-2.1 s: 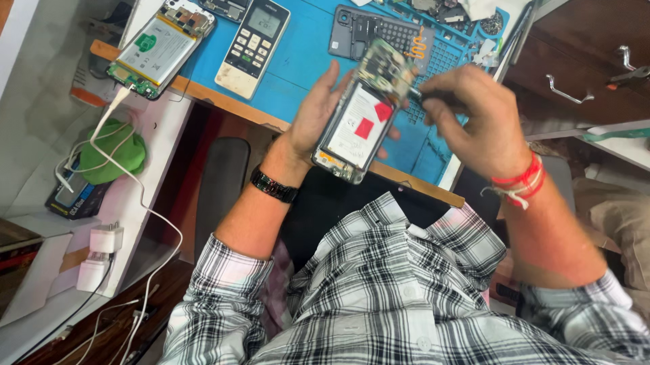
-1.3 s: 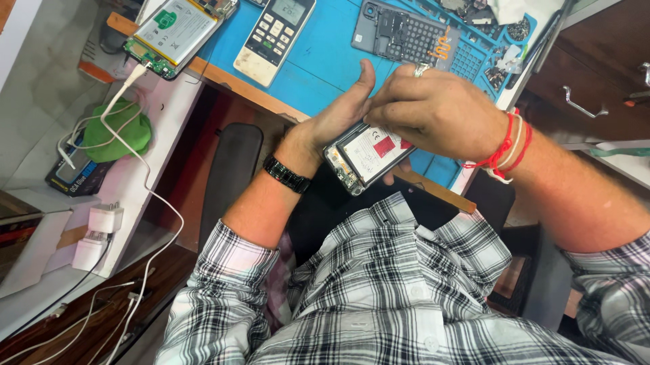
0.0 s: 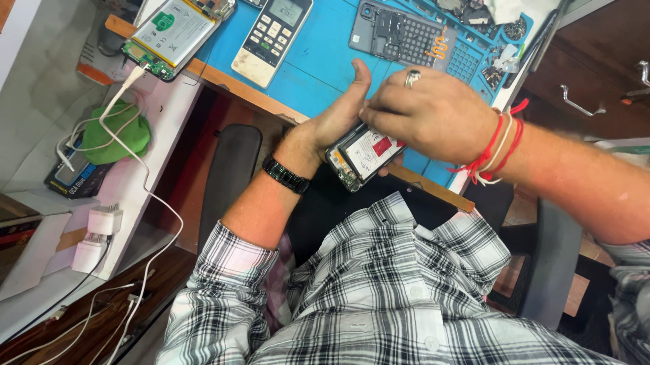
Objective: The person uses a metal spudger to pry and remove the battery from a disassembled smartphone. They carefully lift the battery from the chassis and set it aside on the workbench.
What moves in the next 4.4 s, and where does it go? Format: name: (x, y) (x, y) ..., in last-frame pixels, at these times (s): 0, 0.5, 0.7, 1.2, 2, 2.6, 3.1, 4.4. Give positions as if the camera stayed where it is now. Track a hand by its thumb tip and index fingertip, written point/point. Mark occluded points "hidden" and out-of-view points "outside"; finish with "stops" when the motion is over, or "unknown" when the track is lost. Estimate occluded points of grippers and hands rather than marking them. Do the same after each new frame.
opened Infinix smartphone with red-stickered battery: (381, 138) (380, 138) (380, 139) (381, 139) (381, 139) (387, 107) (373, 95) (374, 94)
thin flat metal pry blade: hidden hidden (358, 124) (357, 125) (407, 105) (448, 88) (410, 110) (406, 108)
left hand: (352, 62)/(407, 120) (352, 59)/(412, 121) (351, 59)/(419, 117) (365, 65)/(416, 116) (356, 64)/(414, 112) (370, 64)/(422, 67) (339, 56)/(402, 53) (338, 58)/(407, 66)
right hand: (388, 132)/(367, 115) (395, 126)/(364, 112) (372, 116)/(364, 105) (371, 116)/(379, 93) (392, 121)/(365, 114) (457, 92)/(458, 83) (410, 119)/(418, 115) (404, 120)/(409, 117)

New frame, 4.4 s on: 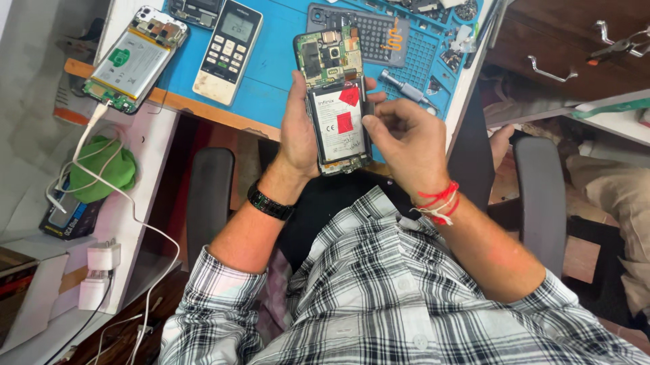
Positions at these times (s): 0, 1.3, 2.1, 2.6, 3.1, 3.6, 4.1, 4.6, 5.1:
opened Infinix smartphone with red-stickered battery: (334, 101) (338, 98) (344, 96) (348, 94) (343, 108) (344, 108) (345, 113) (342, 114) (331, 110)
thin flat metal pry blade: (369, 109) (374, 105) (375, 104) (379, 102) (373, 118) (381, 102) hidden hidden hidden
left hand: (293, 73)/(360, 69) (297, 67)/(363, 68) (307, 53)/(372, 61) (311, 48)/(376, 55) (307, 67)/(368, 73) (309, 71)/(367, 72) (310, 76)/(365, 88) (310, 75)/(366, 85) (292, 75)/(353, 72)
right hand: (369, 122)/(374, 117) (374, 115)/(379, 117) (374, 114)/(377, 119) (375, 111)/(379, 116) (371, 129)/(374, 130) (388, 114)/(388, 100) (372, 89)/(368, 82) (371, 91)/(366, 81) (364, 149)/(395, 99)

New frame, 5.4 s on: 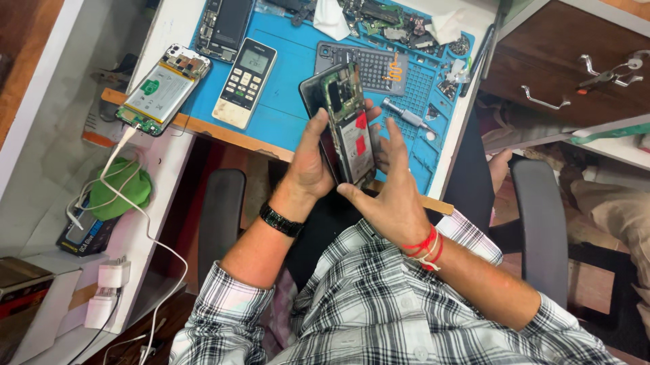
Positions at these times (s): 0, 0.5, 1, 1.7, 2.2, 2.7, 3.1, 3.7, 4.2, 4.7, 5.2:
opened Infinix smartphone with red-stickered battery: (345, 130) (350, 132) (347, 135) (342, 158) (341, 164) (341, 163) (341, 162) (340, 163) (341, 154) stops
thin flat metal pry blade: (376, 137) (379, 142) (381, 147) (386, 180) (386, 186) (385, 187) (386, 186) (384, 186) (384, 173) stops
left hand: (319, 107)/(363, 97) (324, 118)/(348, 99) (295, 112)/(352, 93) (283, 124)/(356, 115) (281, 130)/(359, 124) (282, 130)/(358, 125) (284, 127)/(359, 122) (289, 123)/(360, 123) (290, 115)/(354, 110) (288, 118)/(350, 111) (285, 118)/(350, 110)
right hand: (341, 189)/(398, 119) (351, 191)/(402, 119) (344, 199)/(391, 129) (377, 188)/(389, 161) (387, 192)/(390, 171) (385, 192)/(390, 173) (385, 192)/(390, 171) (380, 195)/(390, 169) (392, 169)/(385, 157) stops

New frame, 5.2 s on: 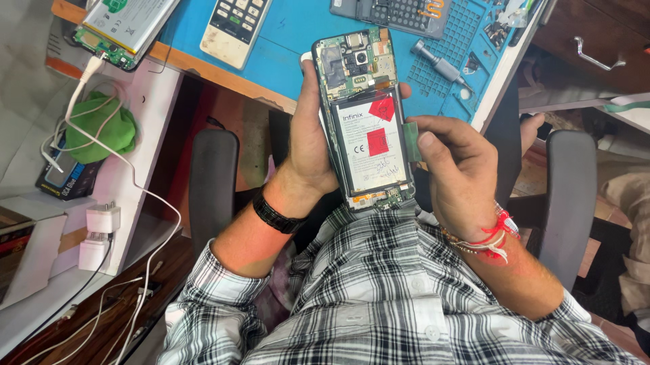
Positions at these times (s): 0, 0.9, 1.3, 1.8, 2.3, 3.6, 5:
thin flat metal pry blade: (411, 141) (406, 134) (404, 127) (408, 131) (409, 133) (409, 132) (422, 136)
left hand: (300, 62)/(385, 58) (299, 65)/(380, 66) (294, 62)/(371, 58) (300, 63)/(379, 60) (304, 65)/(382, 63) (308, 62)/(386, 55) (317, 67)/(393, 61)
right hand: (424, 137)/(415, 123) (409, 170)/(419, 158) (406, 177)/(418, 161) (395, 198)/(392, 194) (406, 180)/(401, 172) (402, 187)/(406, 170) (424, 144)/(443, 110)

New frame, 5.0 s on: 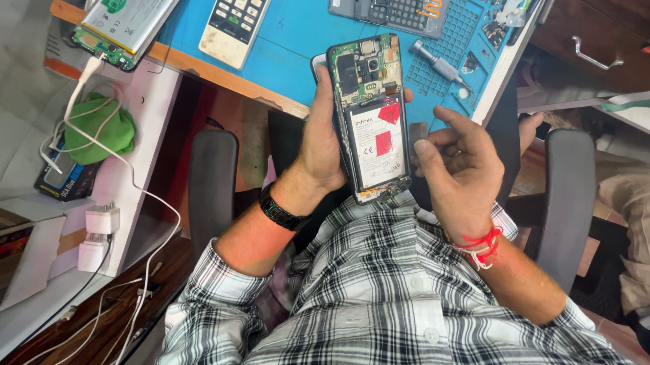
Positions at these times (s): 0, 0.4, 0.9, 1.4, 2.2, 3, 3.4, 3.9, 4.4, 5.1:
thin flat metal pry blade: (418, 139) (402, 132) (400, 125) stops
left hand: (314, 70)/(390, 65) (317, 71)/(393, 68) (321, 70)/(391, 64) (322, 68)/(393, 65) (320, 67)/(390, 59) (322, 64)/(392, 55) (321, 64)/(392, 61) (324, 62)/(395, 59) stops
right hand: (421, 146)/(439, 113) (413, 139)/(414, 126) (406, 132)/(410, 116) (409, 136)/(412, 120) (408, 137)/(412, 123) (410, 135)/(412, 123) (407, 136)/(409, 124) (409, 132)/(407, 117) stops

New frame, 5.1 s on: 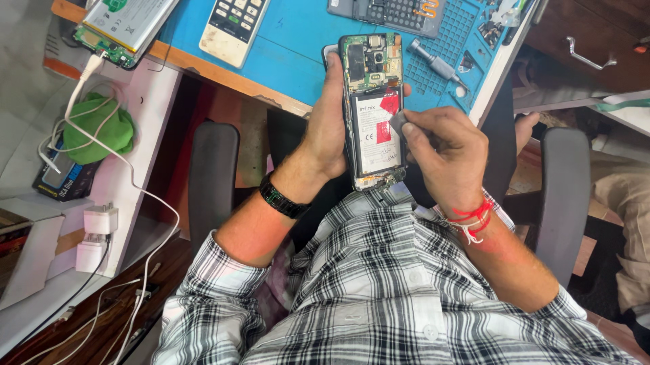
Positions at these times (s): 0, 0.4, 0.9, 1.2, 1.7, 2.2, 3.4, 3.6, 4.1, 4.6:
left hand: (326, 57)/(393, 58) (326, 57)/(392, 58) (327, 56)/(395, 59) (328, 57)/(394, 59) (327, 56)/(394, 59) (328, 57)/(395, 62) (328, 77)/(386, 68) (328, 78)/(387, 70) (335, 79)/(393, 74) (322, 77)/(384, 72)
right hand: (409, 128)/(407, 114) (411, 129)/(410, 116) (412, 129)/(410, 118) (411, 130)/(410, 117) (410, 129)/(410, 118) (410, 131)/(409, 119) (398, 134)/(402, 121) (396, 129)/(399, 120) (393, 135)/(402, 129) (413, 146)/(409, 118)

